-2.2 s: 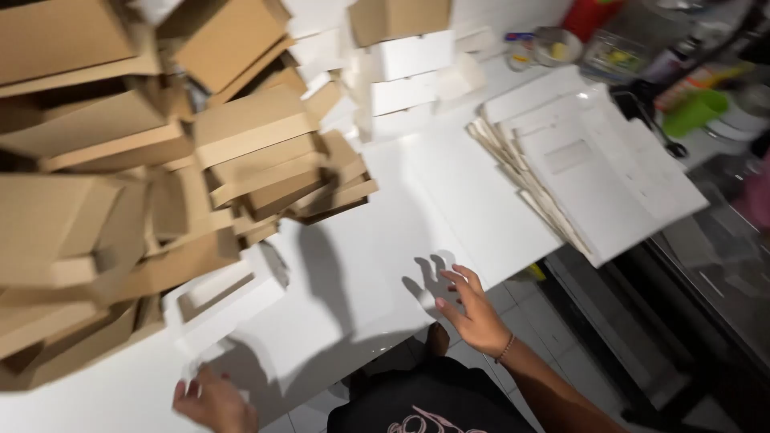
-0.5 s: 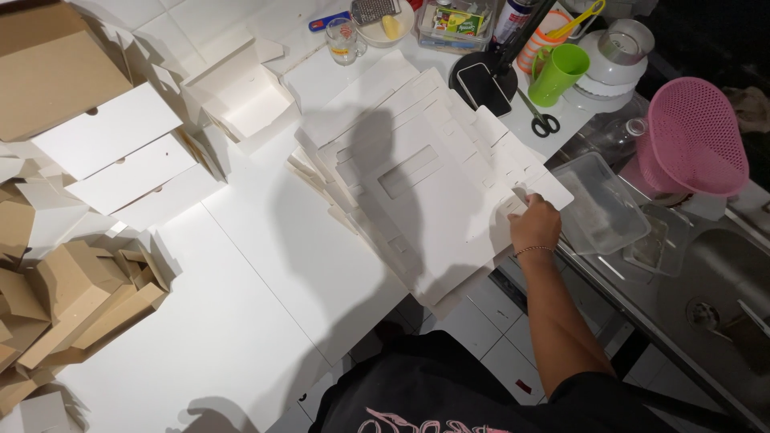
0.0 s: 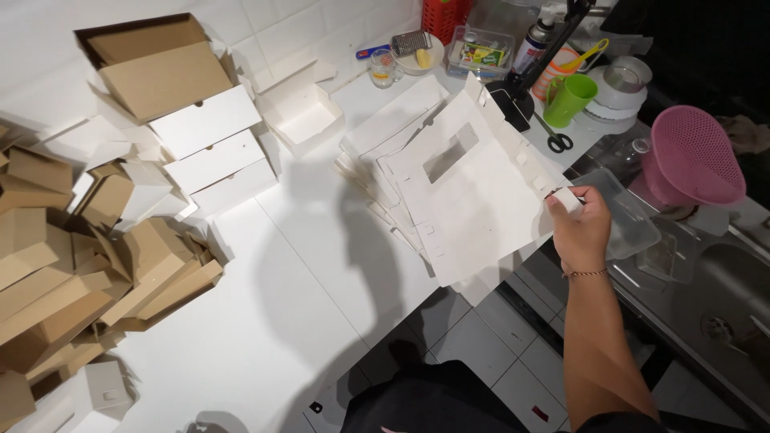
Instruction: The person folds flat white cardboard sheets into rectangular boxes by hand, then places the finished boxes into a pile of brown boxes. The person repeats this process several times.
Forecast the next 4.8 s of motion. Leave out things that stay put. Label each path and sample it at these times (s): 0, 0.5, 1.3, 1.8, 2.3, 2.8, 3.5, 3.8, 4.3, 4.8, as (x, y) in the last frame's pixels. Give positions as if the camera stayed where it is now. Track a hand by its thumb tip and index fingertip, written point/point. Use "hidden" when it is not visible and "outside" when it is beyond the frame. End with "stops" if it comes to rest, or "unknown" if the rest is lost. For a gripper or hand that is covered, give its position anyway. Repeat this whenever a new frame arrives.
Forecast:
white cardboard box sheet with window: (474, 188) (398, 235) (292, 345) (291, 313) (294, 303) (297, 305) (305, 299) (314, 311) (317, 318) (309, 331)
right hand: (553, 204)/(565, 198) (510, 244)/(526, 240) (393, 344)/(397, 341) (372, 345)/(366, 323) (377, 370)/(365, 331) (377, 342)/(373, 331) (383, 313)/(382, 298) (392, 317)/(392, 311) (393, 314)/(396, 319) (387, 340)/(384, 330)

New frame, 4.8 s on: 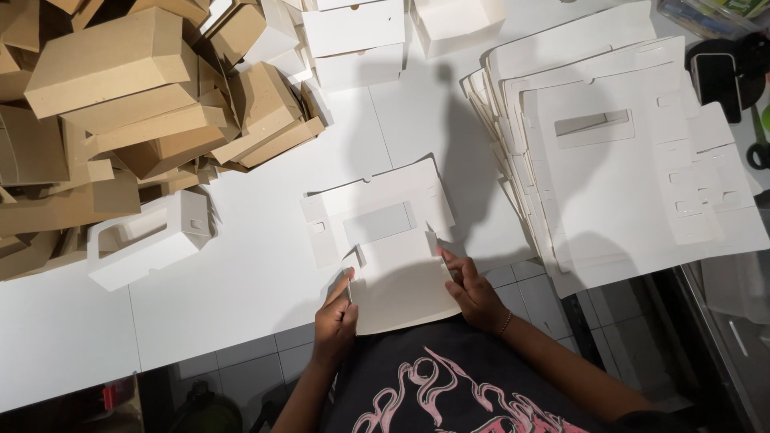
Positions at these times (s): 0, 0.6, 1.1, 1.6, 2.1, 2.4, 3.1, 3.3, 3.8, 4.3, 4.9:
white cardboard box sheet with window: (390, 249) (383, 252) (370, 248) (370, 245) (369, 253) (367, 263) (364, 265) (369, 263) (373, 277) (390, 289) (392, 290)
left hand: (352, 306)/(340, 324) (344, 296)/(345, 281) (330, 283)/(340, 284) (328, 280)/(333, 291) (326, 292)/(323, 278) (325, 290)/(305, 283) (306, 250)/(307, 263) (331, 258)/(314, 254) (316, 281)/(307, 284) (336, 308)/(330, 283) (333, 300)/(330, 277)
right hand: (449, 285)/(450, 275) (462, 229)/(439, 256) (424, 262)/(425, 237) (421, 248)/(422, 242) (419, 262)/(413, 256) (425, 260)/(422, 263) (394, 219)/(424, 205) (399, 220)/(422, 213) (411, 243)/(428, 235) (443, 270)/(442, 254) (457, 254)/(431, 247)

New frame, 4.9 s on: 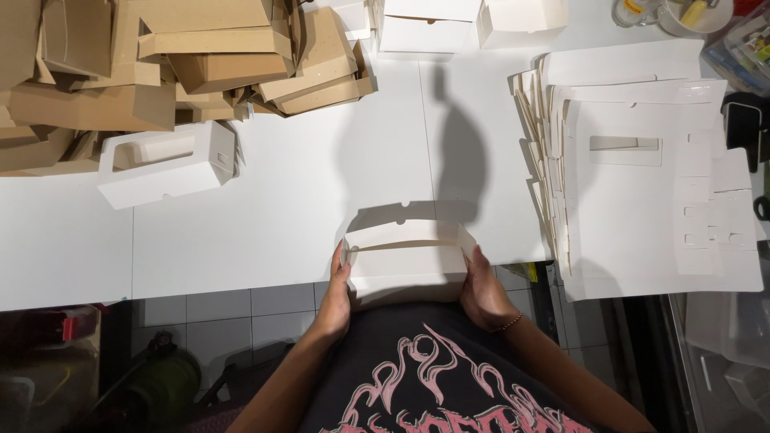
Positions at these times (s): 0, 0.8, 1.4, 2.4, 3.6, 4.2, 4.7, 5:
white cardboard box sheet with window: (405, 263) (400, 268) (399, 245) (398, 251) (387, 245) (395, 238) (397, 235) (404, 248)
left hand: (347, 262)/(344, 241) (336, 262)/(337, 232) (335, 202)/(349, 176) (333, 246)/(338, 249) (310, 266)/(352, 234) (345, 233)/(344, 228) (331, 213)/(341, 219) (326, 220)/(349, 217)
right hand: (481, 239)/(449, 230) (480, 242)/(454, 235) (462, 208)/(448, 178) (462, 232)/(436, 201) (446, 227)/(426, 223) (446, 223)/(430, 214) (450, 209)/(431, 207) (462, 196)/(445, 220)

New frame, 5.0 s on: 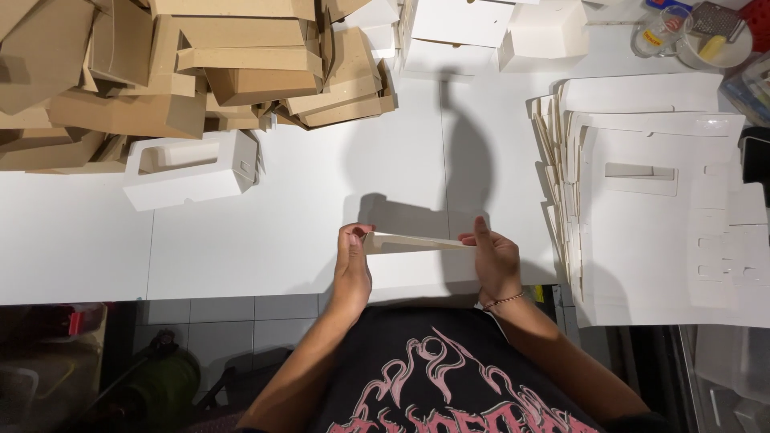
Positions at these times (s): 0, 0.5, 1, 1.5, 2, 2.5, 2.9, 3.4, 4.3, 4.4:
white cardboard box sheet with window: (421, 267) (421, 293) (425, 247) (425, 240) (433, 258) (439, 274) (455, 275) (432, 242) (429, 204) (438, 203)
left hand: (347, 236)/(369, 234) (367, 262)/(388, 264) (373, 217)/(390, 209) (418, 239)/(373, 213) (389, 257)/(371, 231) (388, 260)/(374, 232) (403, 267)/(390, 236) (360, 253)/(348, 225) (381, 271)/(359, 258) (389, 285)/(375, 259)
right hand: (481, 220)/(462, 241) (486, 253)/(461, 280) (435, 281)/(453, 227) (458, 267)/(470, 232) (493, 243)/(473, 220) (501, 289)/(476, 249) (519, 275)/(492, 240) (509, 211)/(499, 198) (453, 277)/(472, 278) (444, 286)/(458, 278)

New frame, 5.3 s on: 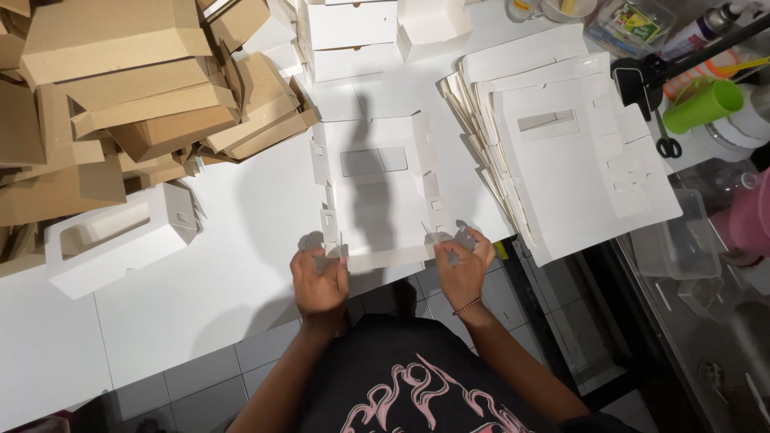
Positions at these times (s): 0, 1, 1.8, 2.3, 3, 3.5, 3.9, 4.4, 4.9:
white cardboard box sheet with window: (378, 192) (378, 206) (379, 227) (384, 243) (383, 243) (378, 239) (380, 231) (381, 232) (375, 225)
left hand: (342, 260)/(339, 271) (341, 257)/(335, 270) (334, 274)/(325, 257) (340, 287)/(344, 271) (328, 260)/(328, 253) (326, 246)/(336, 265) (304, 237)/(321, 227) (318, 216)/(332, 238) (308, 216)/(321, 216)
right hand: (439, 246)/(441, 250) (438, 231)/(440, 233) (440, 242)/(431, 218) (432, 258)/(429, 245) (440, 253)/(438, 227) (430, 233)/(433, 218) (446, 219)/(428, 198) (454, 201)/(436, 207) (430, 193)/(414, 177)

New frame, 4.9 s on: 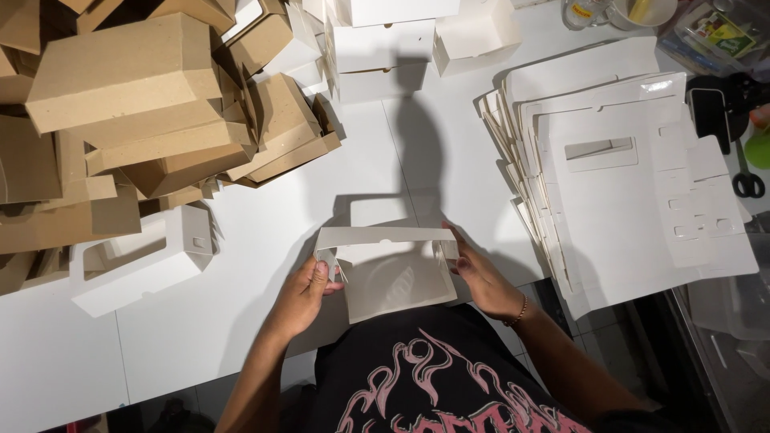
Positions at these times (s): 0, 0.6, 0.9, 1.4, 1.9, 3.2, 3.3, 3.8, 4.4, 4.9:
white cardboard box sheet with window: (391, 269) (391, 271) (389, 272) (393, 267) (397, 278) (399, 282) (402, 277) (398, 275) (404, 263) (412, 249)
left hand: (320, 256)/(336, 250) (325, 262)/(333, 259) (325, 265)/(332, 257) (333, 270)/(331, 247) (342, 297)/(341, 268) (346, 283)/(340, 251) (354, 296)/(347, 272) (352, 280)/(341, 248) (372, 309)/(368, 260) (356, 299)/(354, 248)
right hand: (453, 246)/(439, 217) (461, 241)/(434, 224) (439, 279)/(429, 231) (452, 262)/(442, 226) (465, 280)/(450, 276) (459, 287)/(433, 277) (461, 288)/(435, 269) (441, 286)/(429, 284) (447, 294)/(439, 243) (451, 277)/(457, 230)

